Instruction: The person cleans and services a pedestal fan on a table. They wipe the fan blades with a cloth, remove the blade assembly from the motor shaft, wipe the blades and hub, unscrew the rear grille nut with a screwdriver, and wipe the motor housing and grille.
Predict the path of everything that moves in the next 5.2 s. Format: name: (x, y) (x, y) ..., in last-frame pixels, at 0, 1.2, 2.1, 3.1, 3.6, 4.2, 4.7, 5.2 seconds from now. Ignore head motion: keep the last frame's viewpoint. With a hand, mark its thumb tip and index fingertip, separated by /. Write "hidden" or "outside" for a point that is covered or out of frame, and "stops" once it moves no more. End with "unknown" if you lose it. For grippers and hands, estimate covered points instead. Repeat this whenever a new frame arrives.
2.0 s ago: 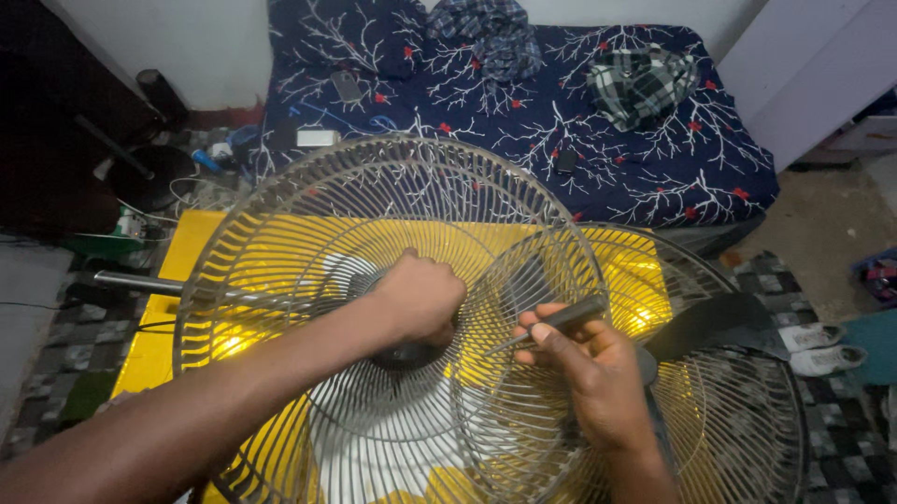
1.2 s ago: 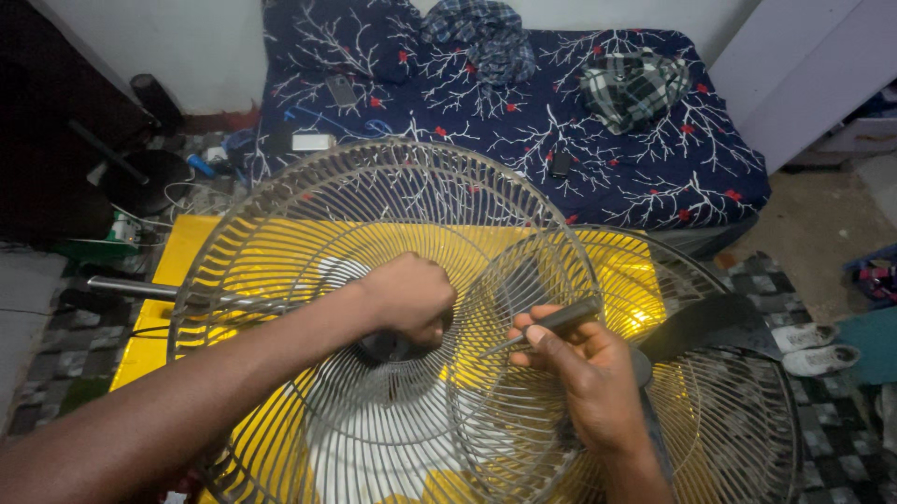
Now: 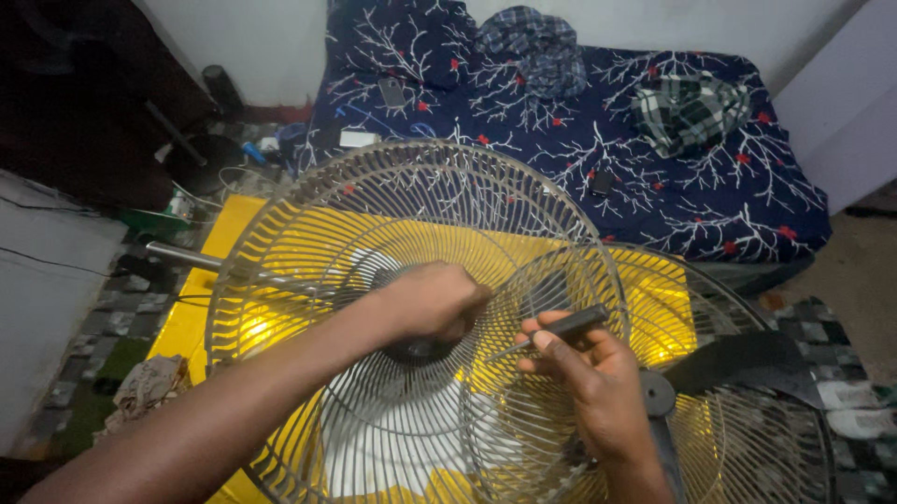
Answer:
black-handled screwdriver: (558, 329) (363, 421) outside (712, 377) (448, 311) (451, 329) (448, 328) (402, 323)
small metal screw: hidden (160, 383) outside hidden hidden hidden hidden hidden
left hand: (463, 326)/(468, 314) (144, 397)/(158, 380) outside (378, 368)/(379, 346) (378, 350)/(392, 323) (361, 367)/(379, 336) (361, 360)/(378, 333) (372, 345)/(398, 311)
right hand: (547, 338)/(540, 322) (359, 420)/(362, 409) outside (700, 391)/(685, 387) (426, 322)/(432, 313) (428, 335)/(436, 330) (423, 335)/(432, 331) (422, 353)/(411, 335)

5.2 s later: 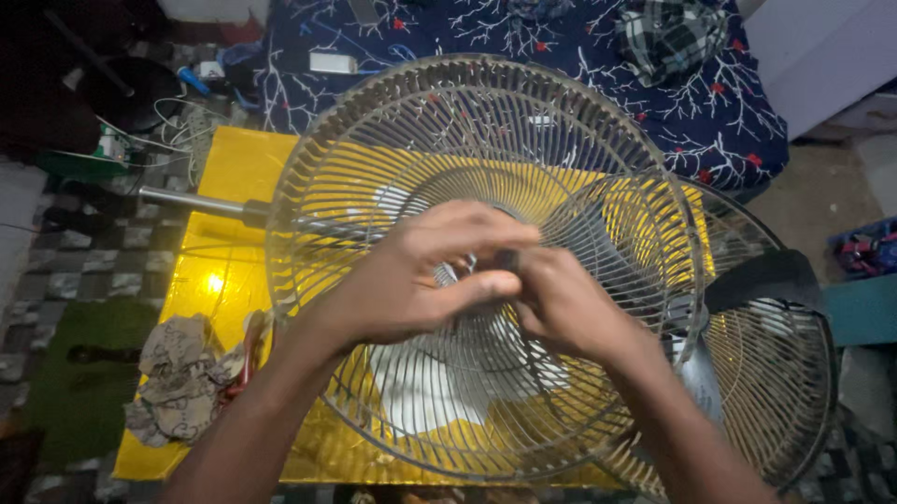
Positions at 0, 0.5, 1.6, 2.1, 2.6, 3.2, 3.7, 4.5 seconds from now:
black-handled screwdriver: (505, 260) hidden hidden (501, 250) (502, 253) (510, 248) (504, 245) (581, 249)
left hand: (499, 285)/(522, 246) (521, 283)/(518, 257) (540, 268)/(535, 233) (540, 271)/(509, 236) (534, 271)/(532, 231) (526, 277)/(531, 223) (535, 271)/(529, 223) (483, 281)/(484, 271)
right hand: (512, 292)/(497, 273) (507, 292)/(501, 280) (499, 290)/(476, 250) (503, 289)/(488, 249) (503, 280)/(489, 246) (501, 281)/(487, 257) (509, 281)/(490, 252) (575, 268)/(569, 243)

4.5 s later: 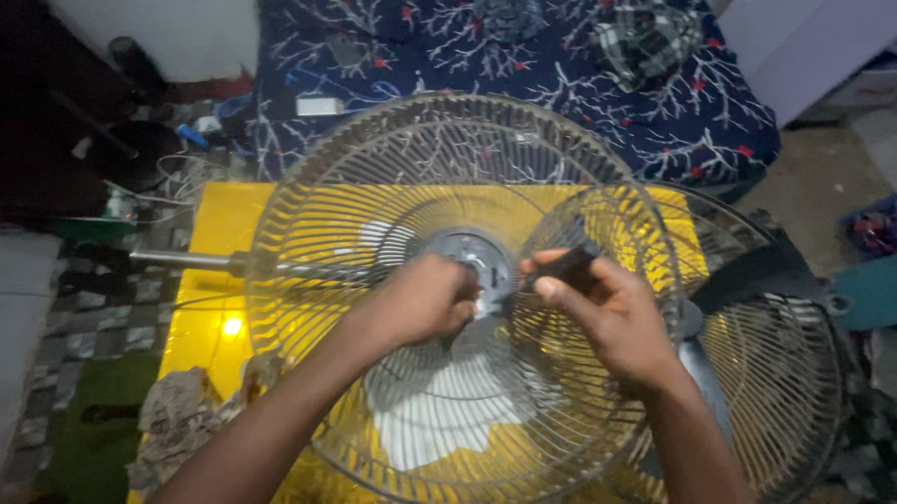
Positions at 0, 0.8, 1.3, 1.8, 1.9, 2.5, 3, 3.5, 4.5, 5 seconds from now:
black-handled screwdriver: (552, 269) (833, 358) (838, 454) (808, 400) (802, 388) (761, 315) (481, 232) (477, 233) (475, 227) (440, 228)
left hand: (465, 308)/(467, 298) (478, 315)/(452, 295) (787, 416)/(763, 394) (624, 349)/(613, 338) (596, 356)/(585, 343) (423, 301)/(416, 278) (397, 295)/(414, 262) (397, 308)/(414, 268) (401, 301)/(415, 261) (426, 232)/(439, 203)
right hand: (547, 289)/(542, 264) (858, 368)/(832, 338) (770, 430)/(760, 404) (635, 357)/(633, 344) (637, 355)/(638, 342) (727, 309)/(704, 288) (453, 250)/(462, 231) (452, 250)/(463, 238) (452, 244)/(464, 230) (435, 248)/(449, 243)

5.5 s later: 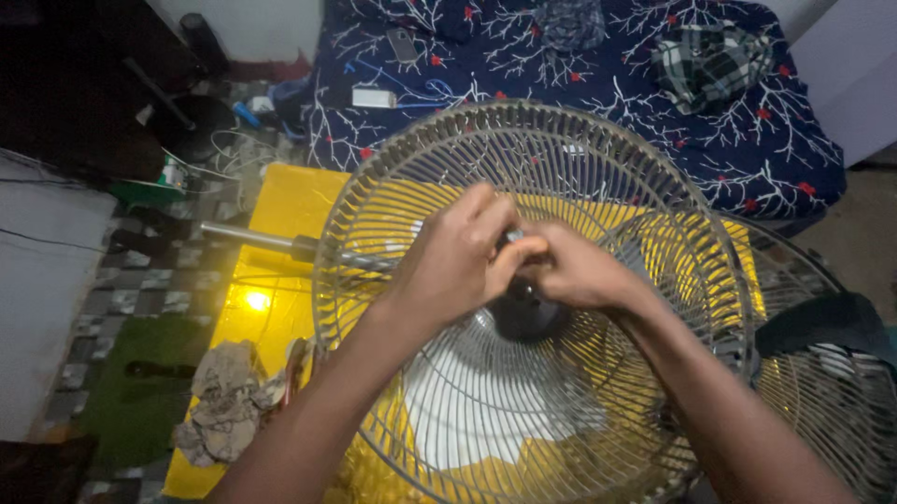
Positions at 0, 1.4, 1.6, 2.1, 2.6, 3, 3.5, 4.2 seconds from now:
black-handled screwdriver: (512, 239) (494, 228) (491, 233) (490, 227) (495, 233) (496, 234) (528, 227) (706, 351)
left hand: (528, 245)/(506, 228) (518, 251)/(508, 213) (524, 242)/(504, 212) (516, 251)/(505, 213) (516, 254)/(502, 194) (505, 257)/(507, 198) (480, 242)/(496, 221) (475, 288)/(472, 275)
right hand: (513, 273)/(500, 255) (497, 263)/(485, 215) (498, 271)/(489, 238) (501, 267)/(482, 235) (501, 270)/(498, 256) (501, 266)/(490, 240) (511, 260)/(506, 232) (692, 364)/(707, 334)

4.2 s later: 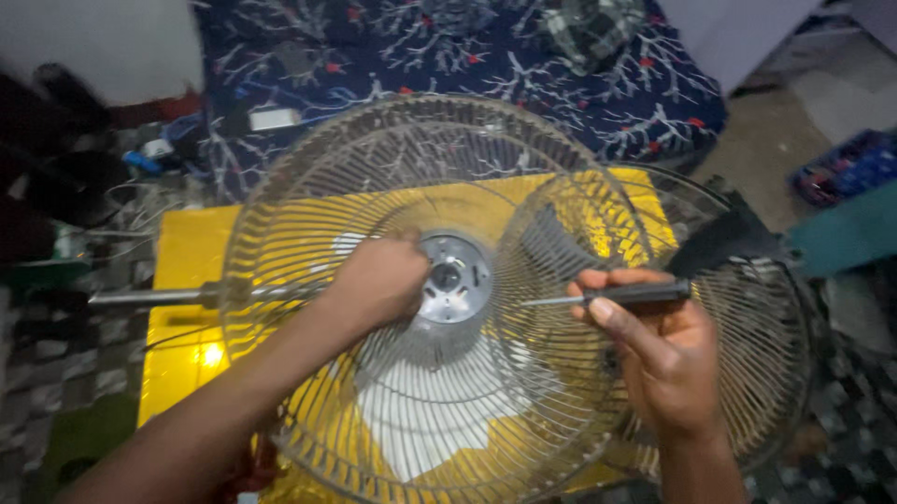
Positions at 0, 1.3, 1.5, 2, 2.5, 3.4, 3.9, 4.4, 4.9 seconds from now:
black-handled screwdriver: (617, 294) hidden hidden (714, 324) (673, 322) (642, 225) (504, 196) (485, 207) (460, 190)
left hand: (405, 288)/(400, 276) (594, 393)/(581, 369) (575, 423)/(558, 401) (421, 371)/(407, 355) (266, 353)/(260, 334) (398, 249)/(399, 227) (426, 241)/(431, 230) (426, 241)/(429, 230) (441, 187)/(457, 160)
right hand: (607, 309)/(615, 277) (633, 340)/(640, 328) (622, 332)/(623, 312) (683, 327)/(674, 323) (635, 326)/(640, 314) (615, 226)/(605, 217) (487, 201)/(484, 194) (463, 222)/(469, 213) (451, 220)/(447, 212)

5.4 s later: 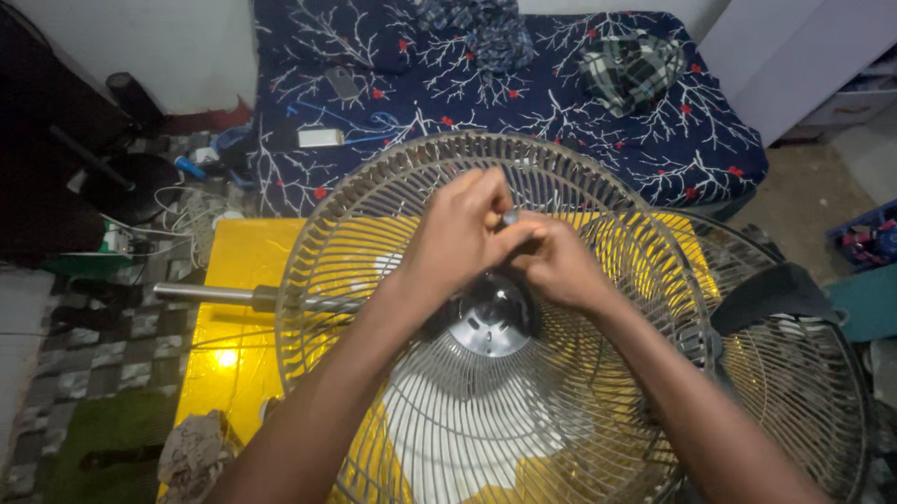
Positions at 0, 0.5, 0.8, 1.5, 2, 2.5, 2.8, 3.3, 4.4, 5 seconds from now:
black-handled screwdriver: (509, 221) (509, 219) (506, 219) (512, 236) (523, 218) (513, 229) (516, 219) (501, 220) (515, 234) (639, 253)
left hand: (535, 233)/(511, 204) (533, 227)/(509, 193) (527, 226)/(504, 203) (523, 222)/(521, 201) (533, 229)/(521, 200) (535, 233)/(528, 209) (533, 230)/(528, 203) (525, 227)/(507, 211) (528, 233)/(522, 210) (497, 275)/(473, 266)
right hand: (503, 260)/(492, 241) (503, 252)/(493, 228) (500, 261)/(491, 238) (499, 265)/(492, 233) (507, 257)/(495, 241) (503, 259)/(494, 215) (500, 257)/(489, 230) (501, 259)/(490, 224) (501, 256)/(493, 218) (625, 262)/(622, 242)

